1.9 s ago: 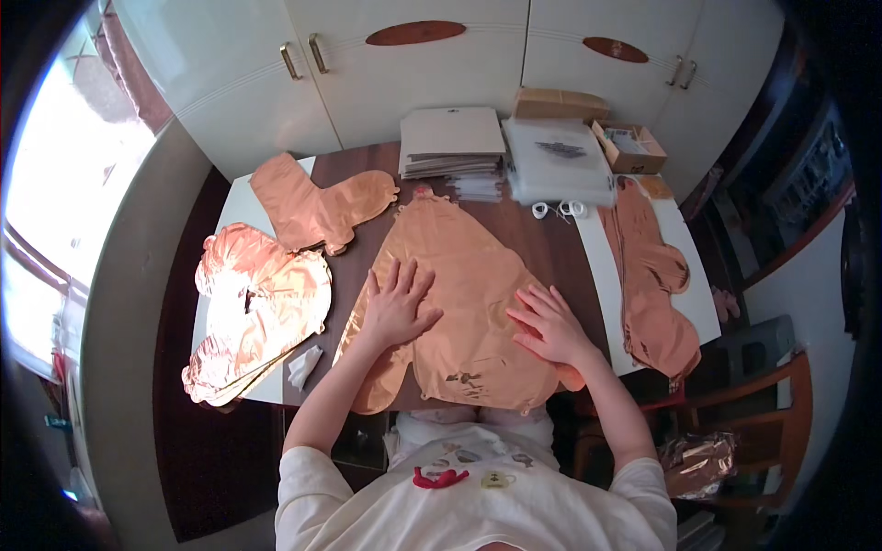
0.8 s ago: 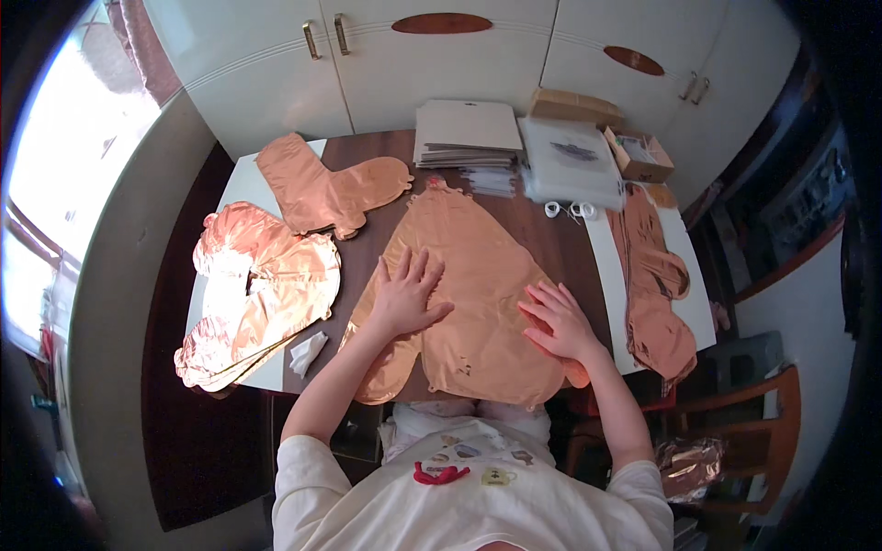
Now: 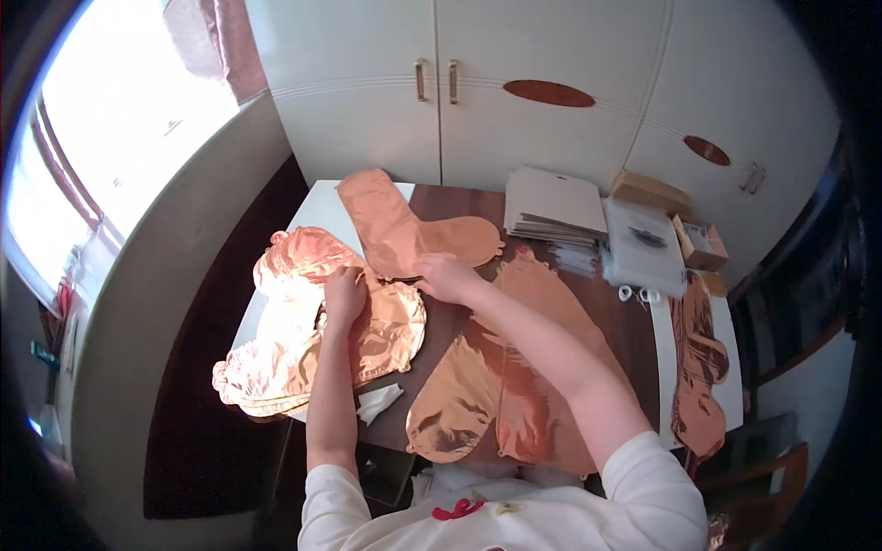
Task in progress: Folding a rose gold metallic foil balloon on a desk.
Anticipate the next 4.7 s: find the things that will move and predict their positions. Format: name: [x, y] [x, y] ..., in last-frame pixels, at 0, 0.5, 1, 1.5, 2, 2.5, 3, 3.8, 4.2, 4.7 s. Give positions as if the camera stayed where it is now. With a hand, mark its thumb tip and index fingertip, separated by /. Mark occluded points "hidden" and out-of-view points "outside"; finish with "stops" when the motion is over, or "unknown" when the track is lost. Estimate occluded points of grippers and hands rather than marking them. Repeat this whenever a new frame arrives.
rose gold Y-shaped foil balloon: [411, 237] [411, 237] [410, 238] [411, 239] [411, 235] [412, 234] [434, 170] [480, 342] [523, 334] [557, 351]
left hand: [362, 277]/[361, 272] [379, 284]/[378, 273] [381, 282]/[380, 271] [381, 283]/[381, 271] [383, 282]/[381, 265] [395, 290]/[393, 272] [398, 286]/[396, 272] [408, 309]/[427, 316] [447, 287]/[447, 280] [501, 289]/[503, 276]
right hand: [420, 285]/[420, 272] [399, 276]/[404, 275] [400, 276]/[401, 272] [398, 276]/[402, 274] [398, 263]/[403, 260] [406, 253]/[412, 250] [465, 128]/[469, 122] [521, 335]/[519, 328] [578, 438]/[576, 434] [529, 440]/[531, 423]

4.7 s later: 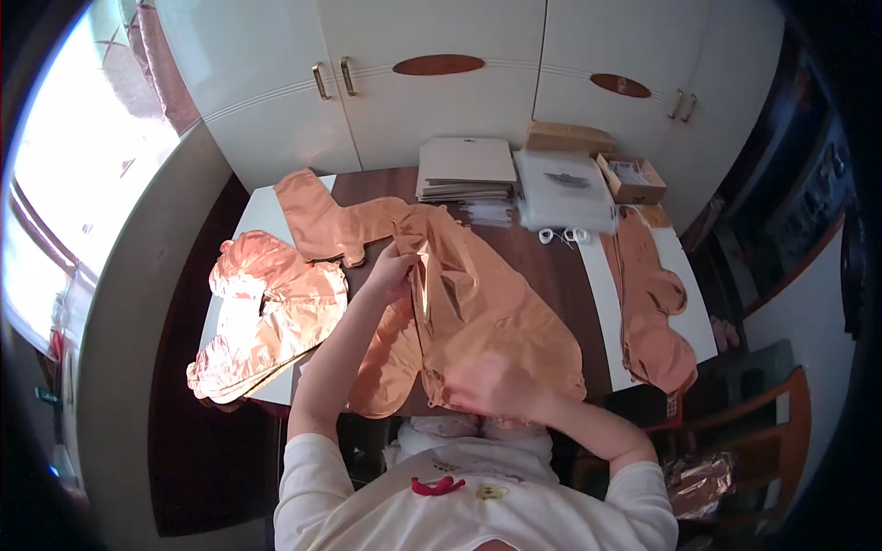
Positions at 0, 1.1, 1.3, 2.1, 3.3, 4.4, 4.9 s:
rose gold Y-shaped foil balloon: [475, 303] [463, 305] [466, 305] [469, 326] stops
left hand: [417, 255]/[419, 243] [427, 248]/[433, 239] [428, 245]/[434, 237] [426, 255]/[422, 242] [412, 322]/[417, 306] [416, 368]/[422, 303] [417, 368]/[422, 305]
right hand: [459, 392]/[457, 374] [474, 258]/[473, 262] [476, 259]/[475, 264] [493, 298]/[492, 288] [498, 301]/[496, 288] [513, 335]/[518, 336] [508, 340]/[511, 340]

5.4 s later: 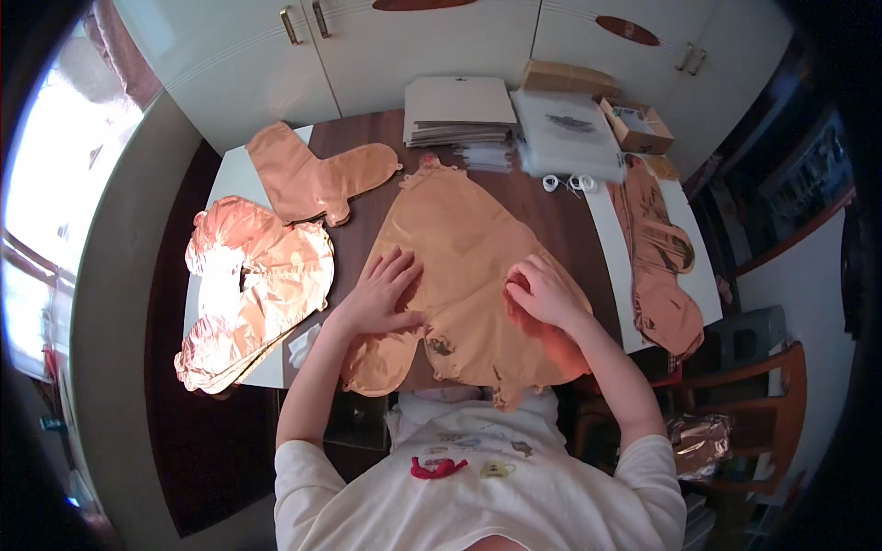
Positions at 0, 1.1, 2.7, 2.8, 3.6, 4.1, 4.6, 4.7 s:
left hand: [421, 320]/[419, 261] [462, 279]/[451, 231] [399, 224]/[404, 219] [399, 224]/[402, 217] [399, 221]/[404, 214] [446, 262]/[440, 218] [454, 291]/[456, 235] [454, 291]/[456, 235]
right hand: [509, 288]/[511, 278] [481, 275]/[478, 247] [473, 208]/[477, 192] [472, 209]/[476, 193] [469, 206]/[472, 190] [495, 223]/[498, 207] [495, 247]/[513, 222] [495, 247]/[513, 224]

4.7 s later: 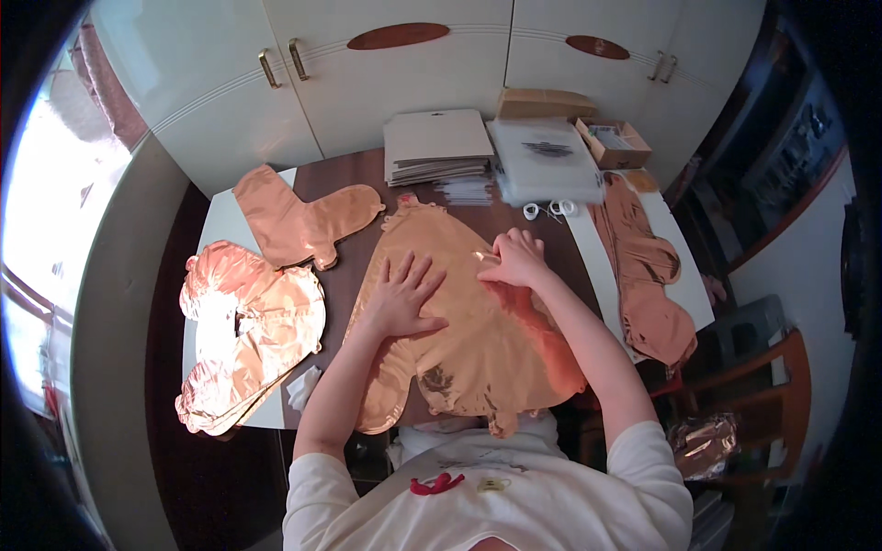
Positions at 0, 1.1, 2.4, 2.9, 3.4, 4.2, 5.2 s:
right hand: [481, 278]/[497, 254] [474, 330]/[466, 294] [477, 302]/[463, 259] [483, 313]/[459, 247] unknown

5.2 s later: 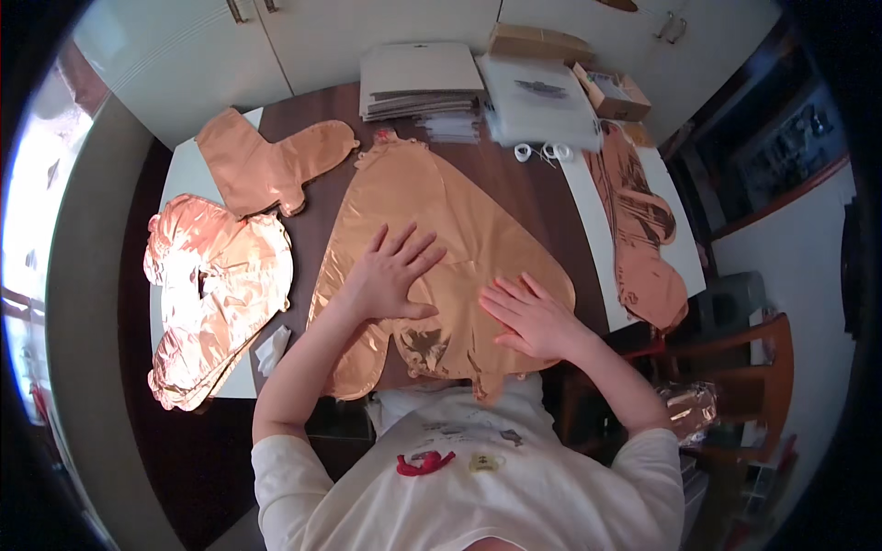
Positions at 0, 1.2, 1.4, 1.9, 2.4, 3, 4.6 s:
right hand: [499, 340]/[486, 297] [546, 319]/[561, 307] [550, 311]/[557, 307] stops

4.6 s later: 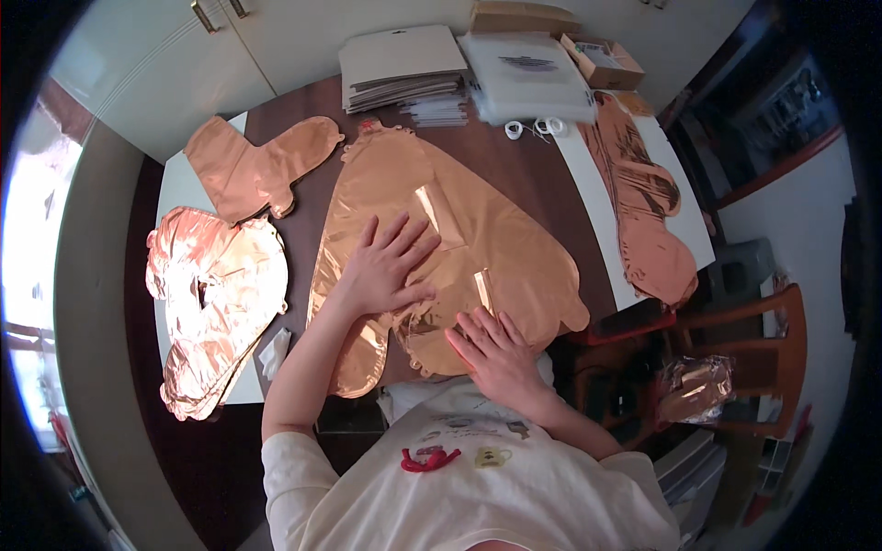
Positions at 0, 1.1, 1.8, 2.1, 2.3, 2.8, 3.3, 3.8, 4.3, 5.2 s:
left hand: [429, 291]/[431, 235] [431, 309]/[434, 233] [429, 301]/[437, 233] [431, 306]/[437, 234] stops
right hand: [467, 361]/[452, 331] [467, 365]/[462, 325] [418, 350]/[418, 347] [421, 352]/[418, 343] [424, 355]/[418, 344] [428, 355]/[423, 347] [430, 359]/[415, 348] [497, 312]/[490, 280] [507, 313]/[510, 280] [484, 376]/[490, 312]

